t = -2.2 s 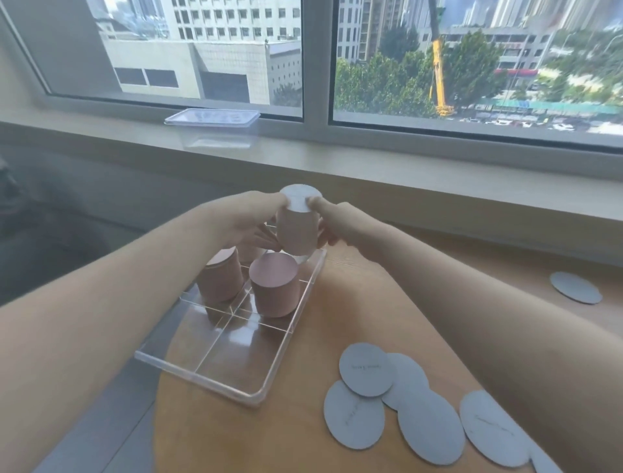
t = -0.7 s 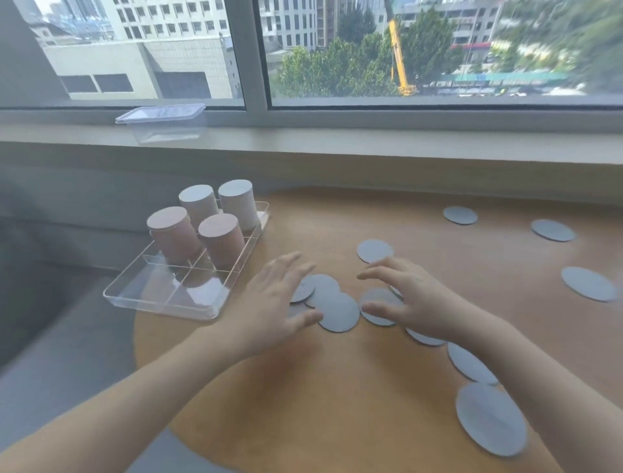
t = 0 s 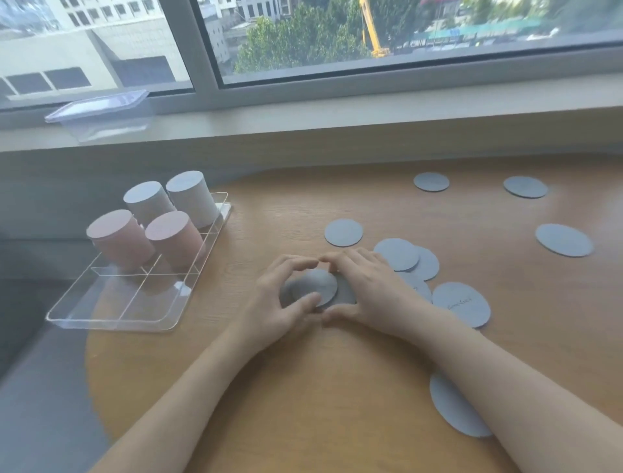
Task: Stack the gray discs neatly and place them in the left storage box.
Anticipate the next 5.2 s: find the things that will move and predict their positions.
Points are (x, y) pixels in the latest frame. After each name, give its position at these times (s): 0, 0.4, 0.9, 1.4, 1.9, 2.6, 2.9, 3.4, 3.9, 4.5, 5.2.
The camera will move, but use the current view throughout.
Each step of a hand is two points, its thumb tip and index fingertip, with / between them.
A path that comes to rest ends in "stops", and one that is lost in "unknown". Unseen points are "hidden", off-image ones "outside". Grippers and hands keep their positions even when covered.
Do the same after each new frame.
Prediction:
gray disc: (292, 292) (283, 295) (276, 286) (310, 284) (344, 268) (344, 262) (344, 263) (346, 259) (348, 260) (352, 262) (334, 254)
gray disc: (314, 287) (315, 289) (319, 289) (333, 281) hidden hidden hidden hidden hidden hidden hidden
gray disc: (422, 263) (422, 263) (422, 263) (422, 263) (422, 263) (407, 259) (401, 258) (392, 255) (394, 255) (369, 248) hidden
gray disc: (415, 289) (415, 289) (415, 289) (415, 289) (415, 289) (415, 289) (415, 289) (415, 289) (415, 289) (415, 289) (405, 304)
left hand: (319, 295)/(317, 267) (301, 305)/(282, 280) (279, 281)/(266, 265) (316, 280)/(313, 267) (339, 270)/(353, 243) (339, 264)/(341, 250) (338, 265)/(342, 252) (337, 263)/(341, 253) (338, 264)/(343, 255) (340, 265)/(347, 243) (326, 255)/(330, 247)
right hand: (318, 313)/(321, 261) (317, 308)/(318, 283) (317, 310)/(323, 269) (326, 295)/(316, 254) (334, 281)/(335, 232) (394, 260)/(407, 238) (395, 253)/(400, 232) (397, 243)/(401, 231) (403, 262)/(404, 239) (377, 249)/(366, 239) (382, 312)/(367, 277)

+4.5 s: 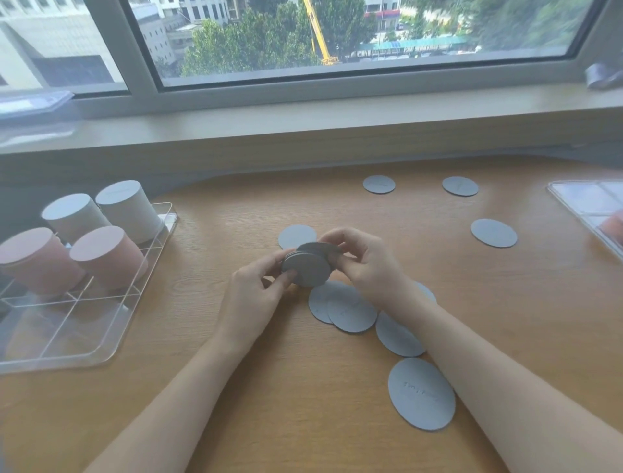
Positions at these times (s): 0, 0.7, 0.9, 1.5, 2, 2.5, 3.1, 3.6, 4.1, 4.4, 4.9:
gray disc: (307, 268) (287, 262) (288, 263) (309, 270) (341, 258) (337, 258) (331, 260) (330, 262) (330, 262) (333, 266) (336, 270)
gray disc: (416, 299) (416, 299) (416, 299) (416, 299) (416, 299) (416, 299) (416, 299) (405, 316) (411, 322) (413, 281) hidden
gray disc: (402, 333) (402, 333) (402, 333) (402, 333) (402, 333) (402, 333) (402, 333) (406, 340) (411, 337) (417, 288) hidden
gray disc: (422, 393) (422, 393) (422, 393) (422, 393) (422, 393) (422, 393) (422, 393) (407, 384) (324, 327) stops
gray disc: (298, 237) (298, 237) (298, 237) (298, 237) (299, 238) (316, 255) hidden hidden hidden hidden hidden
left hand: (294, 273)/(300, 249) (279, 264)/(282, 255) (280, 265)/(283, 257) (301, 276)/(306, 250) (300, 251)/(298, 223) (311, 243)/(321, 249) (317, 262)/(327, 249) (318, 262)/(325, 252) (319, 262)/(323, 251) (320, 264)/(332, 254) (324, 270)/(333, 246)
right hand: (329, 254)/(318, 245) (338, 318)/(321, 283) (340, 308)/(337, 274) (306, 275)/(296, 257) (337, 263)/(335, 244) (335, 260)/(325, 225) (342, 269)/(349, 234) (385, 341)/(391, 293) (393, 338)/(414, 317) (415, 275)/(416, 274) (338, 265)/(337, 240)

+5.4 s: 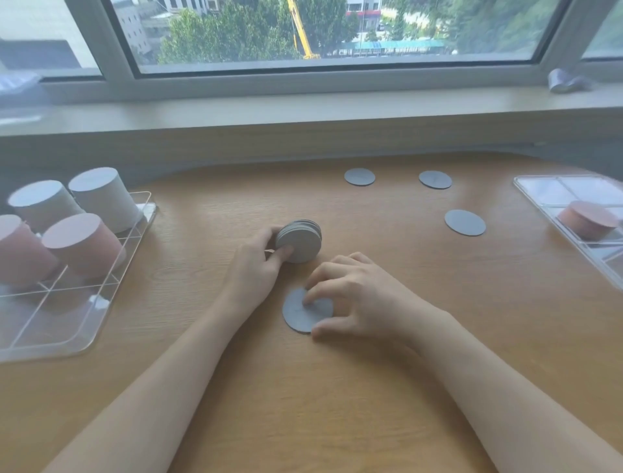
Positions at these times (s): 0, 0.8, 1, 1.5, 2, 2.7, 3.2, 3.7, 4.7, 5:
gray disc: (299, 243) (321, 256) (323, 255) (320, 257) (320, 257) (311, 248) stops
gray disc: (465, 222) (465, 222) (465, 222) (461, 222) (439, 220) hidden hidden hidden hidden hidden
gray disc: (435, 179) (435, 179) (435, 179) (435, 179) (435, 179) (435, 179) (421, 171) (358, 172) hidden hidden
left hand: (290, 247)/(292, 234) (310, 258)/(314, 233) (323, 267)/(322, 246) (319, 265)/(318, 253) (318, 265)/(317, 253) (310, 256)/(310, 241) (310, 256)/(309, 241) (310, 255)/(309, 240) (304, 255)/(296, 222) (297, 258)/(289, 218)
right hand: (309, 328)/(306, 304) (330, 264)/(327, 237) (336, 263)/(330, 237) (446, 224)/(474, 203) (442, 214)/(455, 230) (393, 203)/(402, 192) (423, 167)/(426, 174) (357, 173)/(364, 173) (310, 252)/(311, 225) (312, 252)/(311, 234)

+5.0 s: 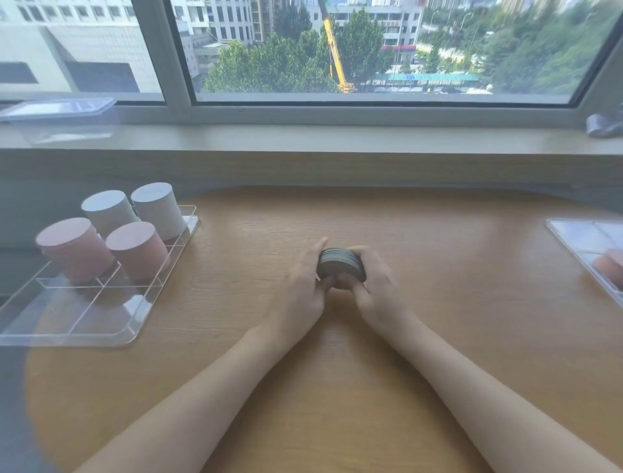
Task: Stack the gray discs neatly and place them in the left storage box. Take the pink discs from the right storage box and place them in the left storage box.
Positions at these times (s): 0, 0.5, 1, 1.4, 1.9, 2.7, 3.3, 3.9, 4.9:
gray disc: (341, 267) (334, 280) (265, 282) (138, 292) (27, 293) (55, 306) hidden hidden hidden
short stack of pink discs: (610, 267) (610, 267) (610, 267) (610, 267) (610, 267) (610, 267) (610, 267) (610, 267) outside
left hand: (327, 279)/(323, 241) (333, 302)/(318, 240) (263, 309)/(259, 253) (153, 311)/(131, 252) (41, 315)/(14, 271) (59, 319)/(55, 291) (122, 298)/(122, 270) (520, 277)/(522, 260) outside/(601, 271)
right hand: (342, 276)/(343, 258) (334, 289)/(334, 270) (253, 294)/(260, 281) (136, 299)/(135, 293) (31, 289)/(50, 264) (59, 303)/(86, 291) (125, 303)/(127, 269) (535, 263)/(534, 252) (617, 266)/outside

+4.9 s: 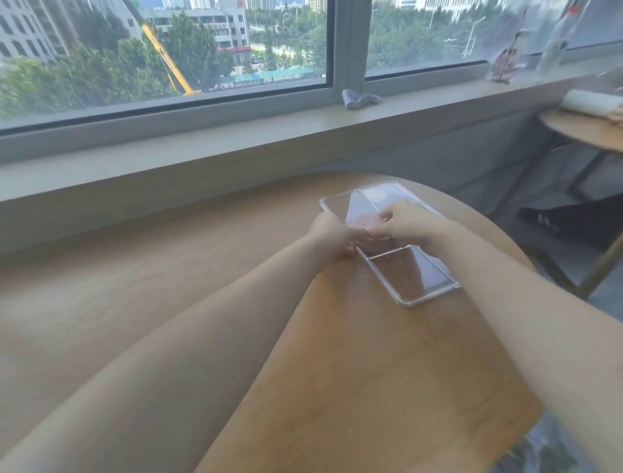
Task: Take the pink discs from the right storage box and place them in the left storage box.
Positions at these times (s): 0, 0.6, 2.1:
short stack of pink discs: (368, 228) (349, 226) hidden
left hand: (370, 232)/(355, 238) (344, 249)/(343, 227) outside
right hand: (361, 231)/(373, 232) (344, 243)/(346, 211) outside

